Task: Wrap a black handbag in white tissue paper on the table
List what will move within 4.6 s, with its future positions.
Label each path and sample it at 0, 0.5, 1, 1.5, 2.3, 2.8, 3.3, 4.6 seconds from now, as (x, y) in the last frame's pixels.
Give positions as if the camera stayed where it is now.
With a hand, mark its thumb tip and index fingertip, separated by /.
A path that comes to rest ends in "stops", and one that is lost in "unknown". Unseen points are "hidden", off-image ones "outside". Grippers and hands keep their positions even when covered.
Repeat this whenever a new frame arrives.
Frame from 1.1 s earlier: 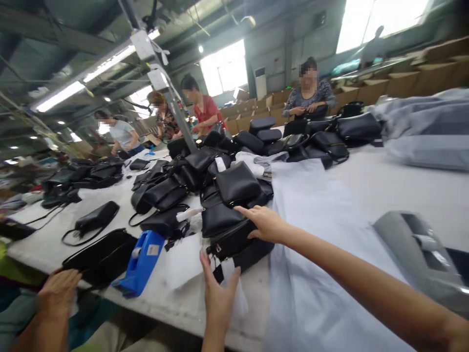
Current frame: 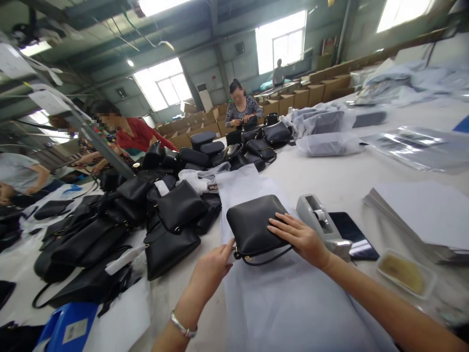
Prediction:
black handbag: (258, 226) (262, 236) (264, 233) (262, 227) (264, 232) (264, 232) (270, 241) (264, 234)
white tissue paper sheet: (278, 274) (278, 274) (278, 274) (244, 185) (251, 184) (254, 188) (272, 246) (277, 268)
left hand: (227, 265)/(235, 240) (236, 248)/(237, 234) (259, 256)/(257, 233) (248, 228)/(241, 213) (244, 184)/(235, 177) (220, 213)/(222, 212) (243, 272)/(265, 257) (267, 266)/(273, 248)
right hand: (289, 233)/(269, 228) (294, 247)/(271, 243) (259, 182)/(259, 173) (247, 170)/(250, 170) (262, 169)/(257, 170) (287, 189)/(281, 189) (322, 252)/(301, 256) (305, 286)/(290, 273)

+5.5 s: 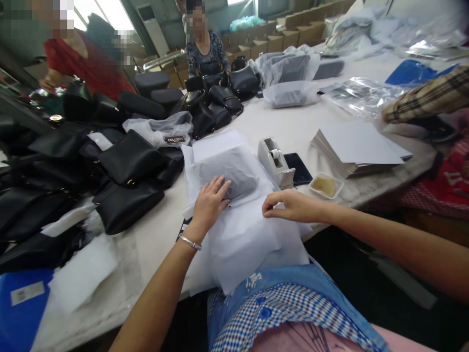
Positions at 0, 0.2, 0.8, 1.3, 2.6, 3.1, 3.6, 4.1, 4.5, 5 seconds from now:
white tissue paper sheet: (242, 210) (238, 209) (223, 178) (227, 170) (219, 169) (215, 166) (217, 165) (216, 167) (218, 166) (220, 165)
left hand: (227, 200)/(231, 182) (229, 197)/(229, 184) (220, 181)/(222, 176) (208, 169)/(207, 181) (194, 173)/(184, 170) (185, 163)/(166, 160) (185, 165)/(182, 161) (194, 178)/(191, 162) (193, 178)/(191, 169) (188, 169)/(192, 173)
right hand: (264, 214)/(265, 216) (255, 197)/(256, 198) (227, 156)/(234, 159) (245, 158)/(247, 153) (239, 153)/(243, 151) (242, 145)/(247, 131) (244, 145)/(240, 146) (241, 150)/(239, 144) (245, 149)/(242, 147) (245, 142)/(244, 147)

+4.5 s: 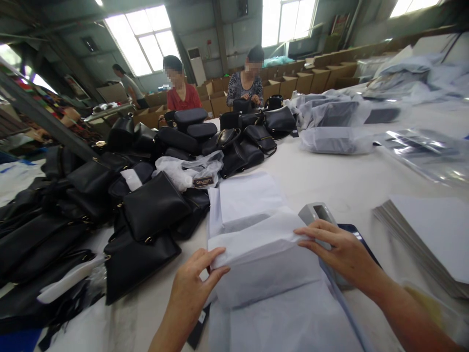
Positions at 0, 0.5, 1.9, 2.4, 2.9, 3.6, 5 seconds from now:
black handbag: (260, 252) (260, 252) (263, 253) (258, 253) (258, 253) (270, 253) (256, 252)
white tissue paper sheet: (262, 259) (266, 261) (267, 258) (260, 259) (257, 260) (261, 280) (273, 301)
left hand: (225, 267)/(225, 251) (222, 258)/(225, 258) (245, 240)/(244, 245) (244, 230)/(246, 223) (249, 228)/(247, 213) (253, 235)/(259, 222) (267, 283)/(278, 269)
right hand: (302, 241)/(296, 233) (304, 233)/(299, 233) (289, 221)/(287, 215) (260, 233)/(262, 233) (262, 231)/(263, 232) (306, 320)/(301, 321) outside

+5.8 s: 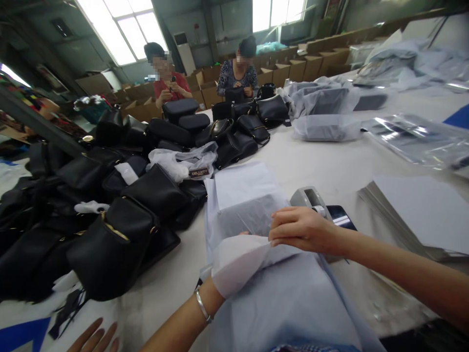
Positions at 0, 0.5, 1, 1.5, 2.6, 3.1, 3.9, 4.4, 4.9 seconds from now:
black handbag: (251, 228) (249, 225) (249, 225) (252, 225) (250, 228) (252, 230) (252, 238) (251, 240) (253, 237)
white tissue paper sheet: (249, 244) (251, 239) (254, 234) (254, 233) (252, 232) (253, 233) (253, 239) (252, 242) (255, 239)
piece of clear tape: hidden hidden hidden hidden hidden hidden (355, 241) (355, 266) (302, 232)
right hand: (275, 243)/(270, 242) (259, 217)/(257, 219) (257, 213)/(254, 215) (261, 205)/(263, 207) (259, 204)/(262, 203) (307, 193)/(304, 190) (369, 254)/(357, 245) (359, 263)/(352, 265) (308, 233)/(306, 233)

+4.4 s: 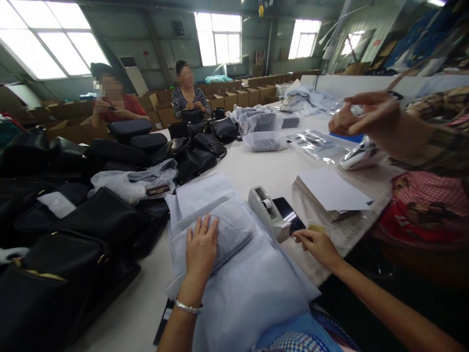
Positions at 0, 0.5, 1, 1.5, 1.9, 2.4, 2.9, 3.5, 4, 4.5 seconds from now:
white tissue paper sheet: (216, 242) (219, 238) (218, 232) (220, 233) (217, 236) (218, 236) (217, 237) (215, 237) (211, 234) (188, 223)
piece of clear tape: (292, 237) (251, 218) (213, 211) (215, 213) hidden hidden hidden hidden hidden hidden
piece of clear tape: hidden hidden hidden hidden hidden (283, 213) (265, 218) (243, 223) (187, 223) hidden
left hand: (215, 231)/(217, 219) (213, 230)/(217, 217) (210, 230)/(210, 211) (212, 229)/(210, 211) (213, 229)/(211, 213) (210, 230)/(211, 214) (211, 229)/(211, 213) (195, 224)/(192, 210) (190, 221)/(185, 206) (190, 222)/(187, 209)
right hand: (294, 234)/(293, 238) (255, 218)/(255, 220) (216, 214)/(219, 208) (235, 183)/(237, 184) (278, 216)/(276, 219) (293, 220)/(286, 221) unknown

